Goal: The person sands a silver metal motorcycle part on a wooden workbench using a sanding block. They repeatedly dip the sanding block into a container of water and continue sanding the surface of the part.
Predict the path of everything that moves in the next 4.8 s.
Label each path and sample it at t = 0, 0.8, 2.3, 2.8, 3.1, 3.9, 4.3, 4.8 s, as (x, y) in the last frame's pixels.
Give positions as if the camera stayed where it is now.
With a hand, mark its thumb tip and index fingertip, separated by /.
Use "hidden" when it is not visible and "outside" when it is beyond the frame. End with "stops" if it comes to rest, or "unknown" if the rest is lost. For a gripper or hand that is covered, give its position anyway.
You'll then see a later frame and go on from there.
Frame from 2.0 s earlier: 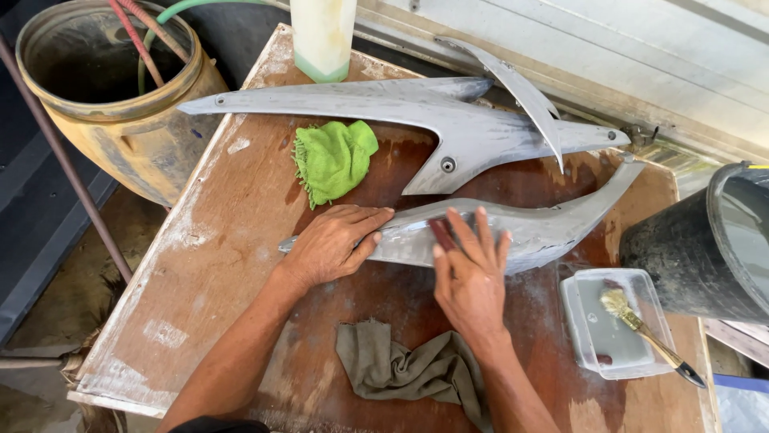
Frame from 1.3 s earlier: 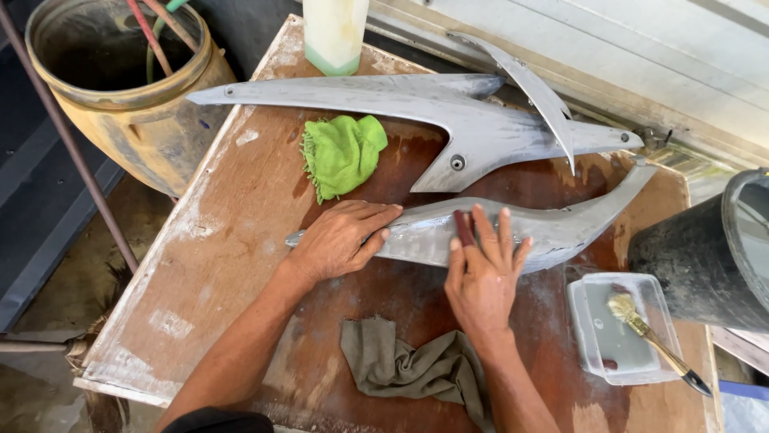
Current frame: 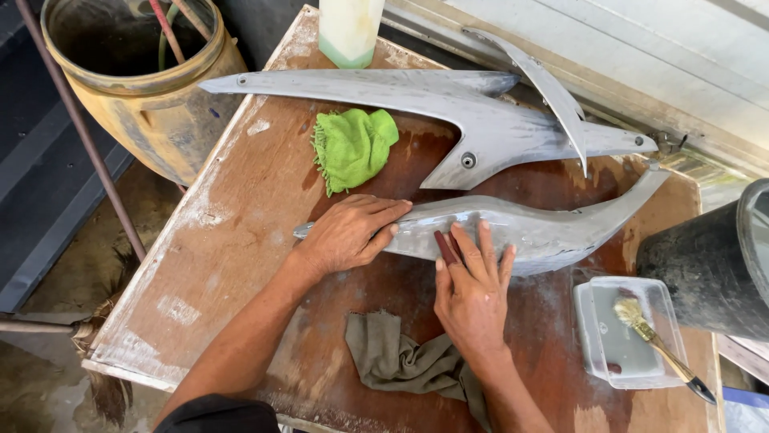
dark red sanding block: (447, 247) (465, 257) (446, 252) (469, 255) (485, 252) (537, 252) (562, 250) (555, 247)
left hand: (389, 231)/(405, 207) (390, 232)/(405, 206) (390, 231)/(406, 206) (392, 231)/(406, 206) (400, 228)/(422, 202) (407, 276)/(421, 247) (494, 288)/(512, 251) (435, 288)/(444, 247)
right hand: (442, 265)/(442, 261) (460, 271)/(455, 267) (442, 267)/(437, 274) (464, 269)/(458, 275) (474, 262)/(471, 266) (530, 260)/(529, 245) (552, 263)/(557, 243) (545, 261)/(549, 240)

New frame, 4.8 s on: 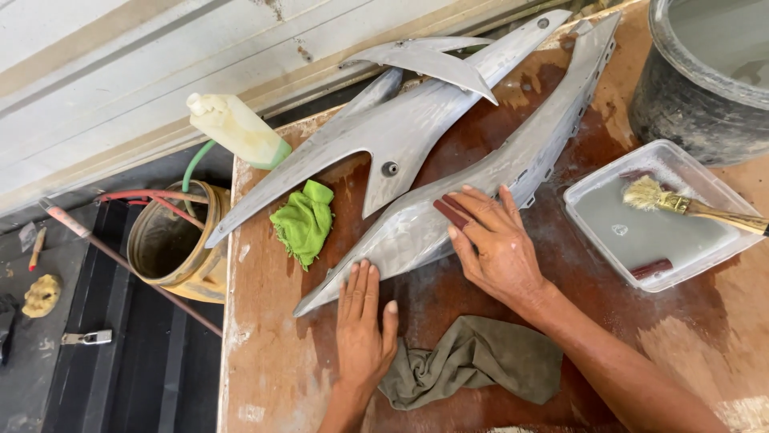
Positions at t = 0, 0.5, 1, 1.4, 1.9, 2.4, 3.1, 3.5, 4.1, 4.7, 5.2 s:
dark red sanding block: (454, 213) (439, 230) (433, 247) (443, 232) (442, 226) (423, 228) (385, 258) (393, 249) (422, 242) (466, 213) (499, 195)
left hand: (392, 304)/(376, 268) (383, 305)/(367, 269) (380, 309)/(368, 276) (376, 304)/(368, 273) (364, 299)/(363, 277) (362, 297)/(361, 276) (358, 300)/(358, 280) (336, 289)/(326, 268) (348, 295)/(337, 270) (388, 243)/(379, 214) (393, 248)/(385, 215)
right hand: (453, 230)/(444, 211) (438, 247)/(434, 228) (432, 263)/(430, 261) (442, 250)/(441, 244) (438, 245)/(440, 234) (420, 245)/(425, 242) (387, 274)/(393, 272) (391, 266)/(398, 264) (419, 259)/(425, 259) (457, 229)/(466, 231) (493, 208)/(495, 211)

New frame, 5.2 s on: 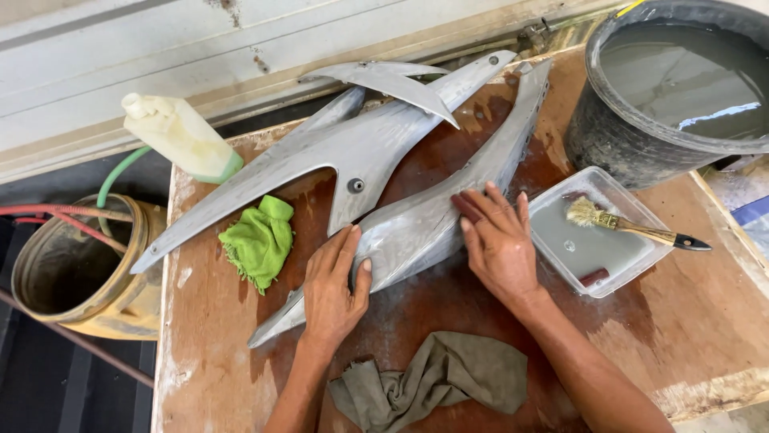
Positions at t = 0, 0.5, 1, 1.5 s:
dark red sanding block: (467, 208) (427, 250) (438, 238) (424, 249)
left hand: (367, 261)/(359, 228) (385, 287)/(384, 253) (336, 271)/(327, 251) (351, 269)/(343, 246)
right hand: (463, 221)/(464, 224) (428, 269)/(436, 290) (435, 255)/(448, 281) (426, 263)/(417, 248)

